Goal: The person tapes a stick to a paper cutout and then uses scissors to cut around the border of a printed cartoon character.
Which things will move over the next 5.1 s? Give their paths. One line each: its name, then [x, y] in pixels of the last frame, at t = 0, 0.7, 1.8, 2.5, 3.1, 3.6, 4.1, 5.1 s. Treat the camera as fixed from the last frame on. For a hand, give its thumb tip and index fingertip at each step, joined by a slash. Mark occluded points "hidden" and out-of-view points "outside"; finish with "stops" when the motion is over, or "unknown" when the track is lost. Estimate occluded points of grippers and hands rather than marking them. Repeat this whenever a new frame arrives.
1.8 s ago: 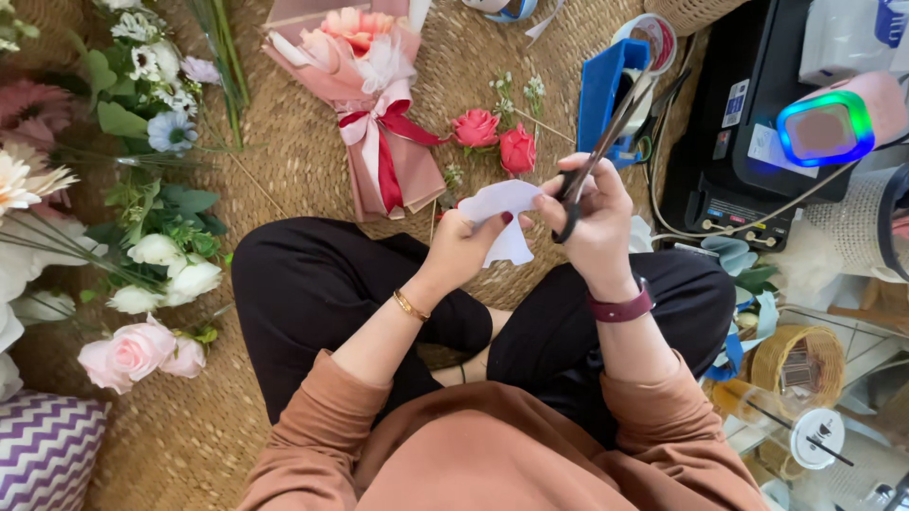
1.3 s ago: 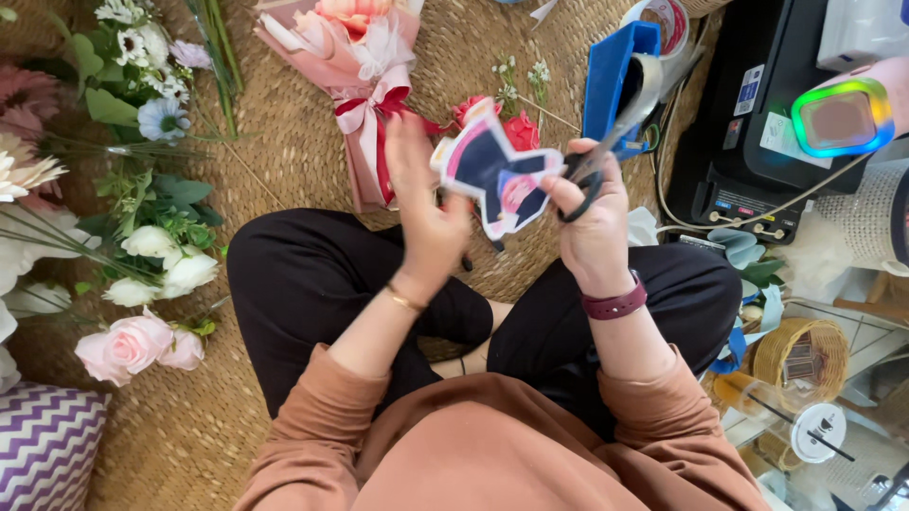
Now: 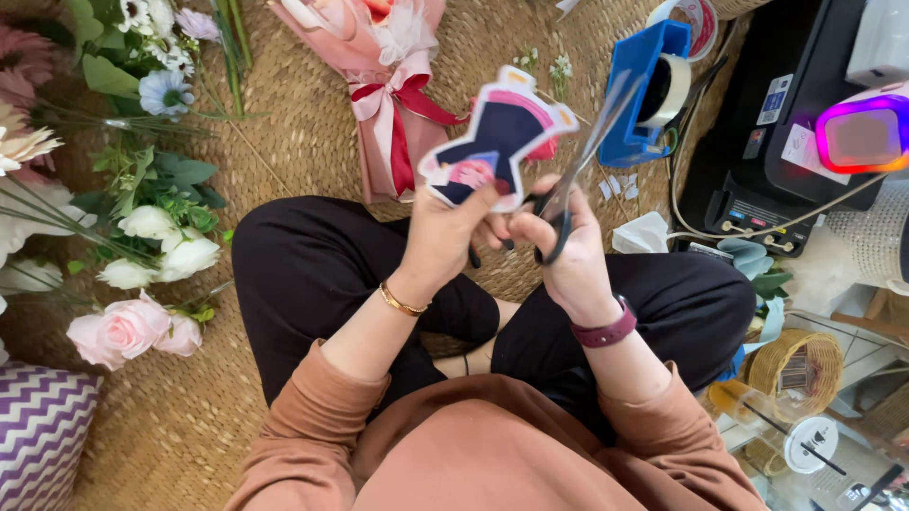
cartoon graduate paper cutout: [497, 142] [476, 135] [468, 130] [465, 127] [464, 128] [462, 129] [458, 131] [447, 115]
black-handled scissors: [574, 170] [505, 231] [501, 226] [499, 224] [499, 224] [498, 223] [499, 223] [489, 206]
left hand: [500, 187]/[498, 191] [484, 181]/[481, 198] [478, 176]/[478, 194] [475, 176]/[474, 194] [474, 175]/[472, 193] [474, 173]/[470, 196] [474, 172]/[469, 195] [463, 169]/[460, 189]
right hand: [514, 223]/[535, 187] [483, 280]/[481, 237] [482, 273]/[482, 239] [484, 271]/[485, 242] [483, 270]/[488, 242] [481, 268]/[486, 242] [482, 270]/[489, 246] [470, 251]/[478, 231]

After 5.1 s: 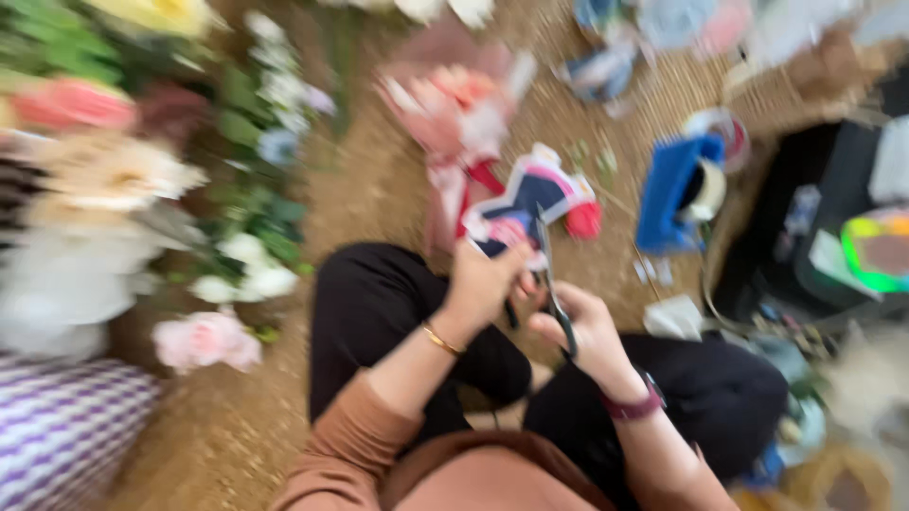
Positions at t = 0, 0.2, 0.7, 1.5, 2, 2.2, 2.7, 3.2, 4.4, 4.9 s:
cartoon graduate paper cutout: [525, 206] [532, 214] [534, 229] [536, 234] [535, 233] [534, 233] [533, 233] [538, 238] [545, 243] [545, 244]
black-handled scissors: [550, 284] [557, 291] [562, 307] [556, 301] stops
left hand: [532, 249]/[528, 265] [537, 249]/[536, 257] [524, 253]/[517, 255] [535, 257]/[528, 264] [534, 256]/[528, 263] [534, 256]/[528, 264] [537, 253]/[531, 265] [539, 259]/[533, 270] [546, 264]/[540, 277] [549, 266]/[543, 280]
right hand: [528, 320]/[536, 304] [536, 323]/[543, 313] [541, 336]/[544, 313] [539, 340]/[541, 317] [539, 342]/[543, 322] [538, 341]/[542, 322] [540, 341]/[544, 323] [541, 337]/[544, 319] [538, 332]/[542, 312] [538, 332]/[541, 312]

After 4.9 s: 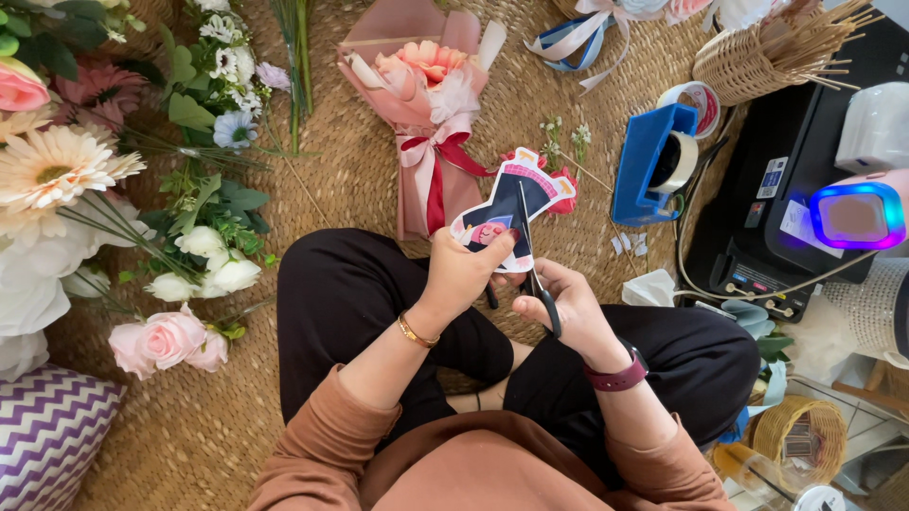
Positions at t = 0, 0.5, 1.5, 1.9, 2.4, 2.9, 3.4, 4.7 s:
cartoon graduate paper cutout: [508, 209] [511, 228] [509, 257] [512, 250] [514, 254] [511, 254] [513, 250] [515, 243]
black-handled scissors: [530, 264] [548, 277] [545, 290] stops
left hand: [514, 232]/[509, 247] [484, 228]/[503, 223] [507, 260]/[515, 246] [515, 251]/[519, 233] [515, 250]/[519, 230] [510, 254]/[517, 234] [512, 249]/[516, 231] [513, 239]/[513, 219]
right hand: [506, 302]/[508, 279] [531, 316]/[532, 292] [530, 330]/[530, 309] [524, 316]/[523, 302] [529, 320]/[520, 303] [525, 317]/[520, 305] [526, 316]/[524, 308] [518, 305]/[518, 308]

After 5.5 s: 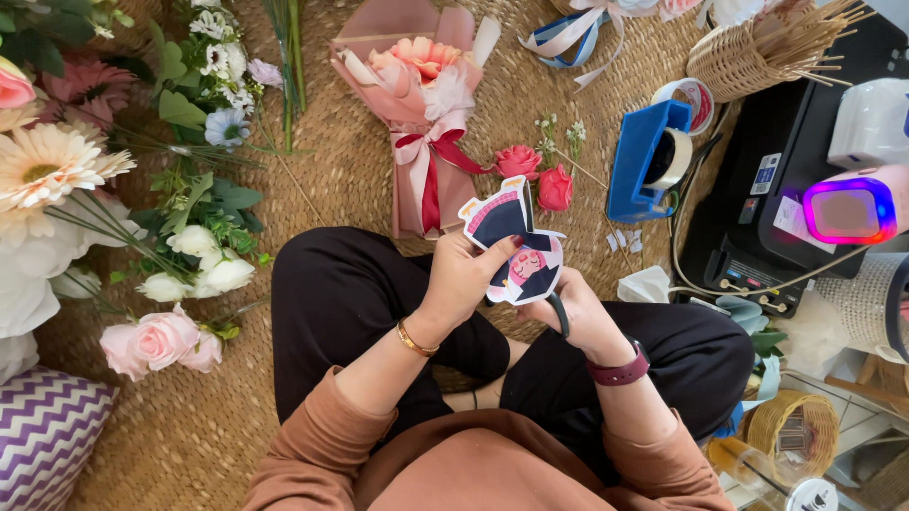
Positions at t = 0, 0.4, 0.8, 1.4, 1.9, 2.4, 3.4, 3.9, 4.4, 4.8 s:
left hand: [512, 238]/[512, 220] [509, 238]/[509, 220] [513, 238]/[511, 220] [515, 237]/[514, 218] [515, 237]/[513, 219] [515, 237]/[515, 220] [502, 226]/[495, 235] stops

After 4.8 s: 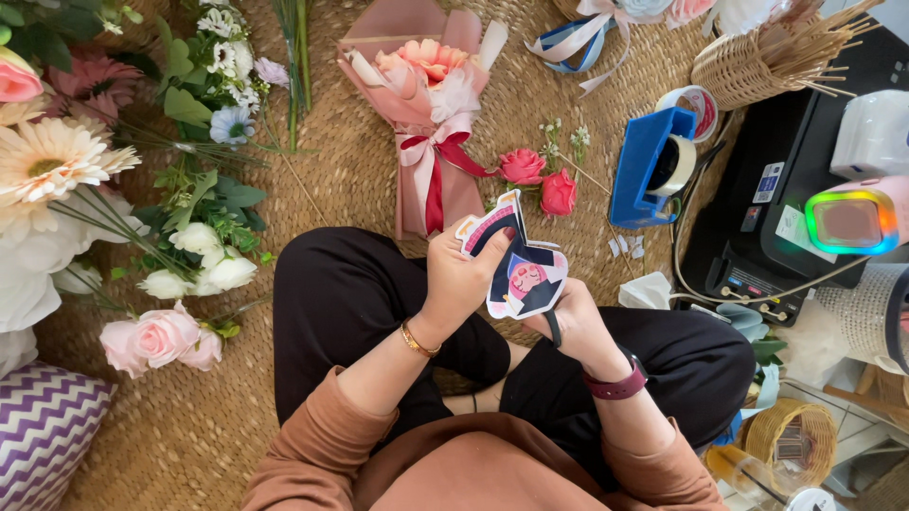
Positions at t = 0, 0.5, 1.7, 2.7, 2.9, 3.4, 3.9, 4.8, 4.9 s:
cartoon graduate paper cutout: [511, 255] [513, 255] [516, 260] [517, 265] [523, 273] [530, 280] stops
black-handled scissors: [550, 315] [550, 315] [553, 318] [564, 321] [571, 327] [533, 258] stops
right hand: [510, 309]/[519, 304] [511, 309]/[521, 303] [512, 309]/[521, 297] [517, 311]/[528, 306] [518, 311]/[529, 301] [526, 312]/[530, 285] [529, 310]/[528, 290] [529, 318]/[520, 286] [533, 316]/[531, 289]

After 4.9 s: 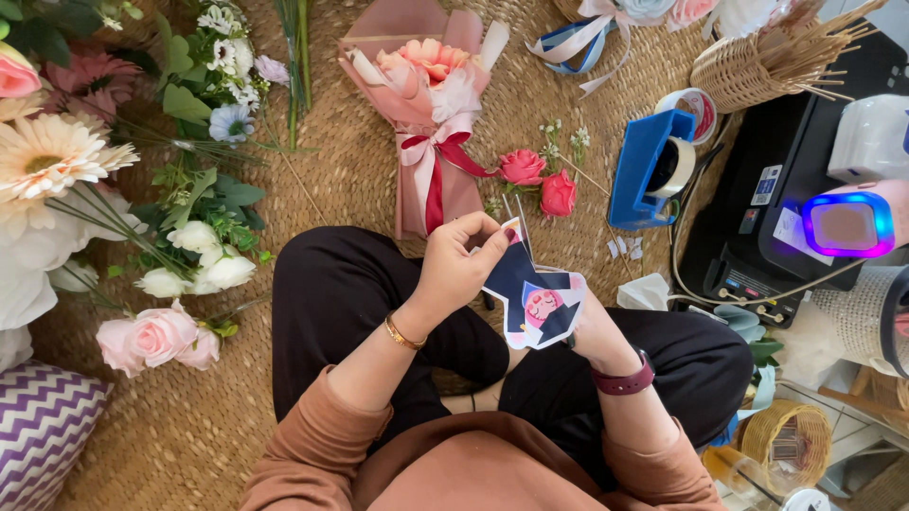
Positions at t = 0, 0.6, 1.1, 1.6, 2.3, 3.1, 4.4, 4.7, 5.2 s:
cartoon graduate paper cutout: [527, 282] [538, 265] [506, 268] [504, 272] [497, 277] [483, 283] [478, 288] [480, 285] [484, 282]
black-handled scissors: [531, 260] [556, 250] [539, 268] [536, 266] [536, 273] [533, 280] [539, 293] [539, 289] [535, 283]
left hand: [507, 231]/[505, 245] [525, 235]/[519, 235] [519, 243]/[517, 238] [516, 248]/[516, 246] [517, 253]/[515, 250] [505, 265]/[507, 260] [500, 271]/[502, 268] [513, 256]/[511, 259] [513, 255]/[510, 258]
right hand: [533, 316]/[531, 289] [526, 295]/[531, 265] [509, 303]/[513, 273] [509, 301]/[511, 270] [513, 305]/[514, 282] [521, 321]/[522, 303] [529, 328]/[529, 314] [530, 325]/[530, 310] [524, 321]/[521, 304]

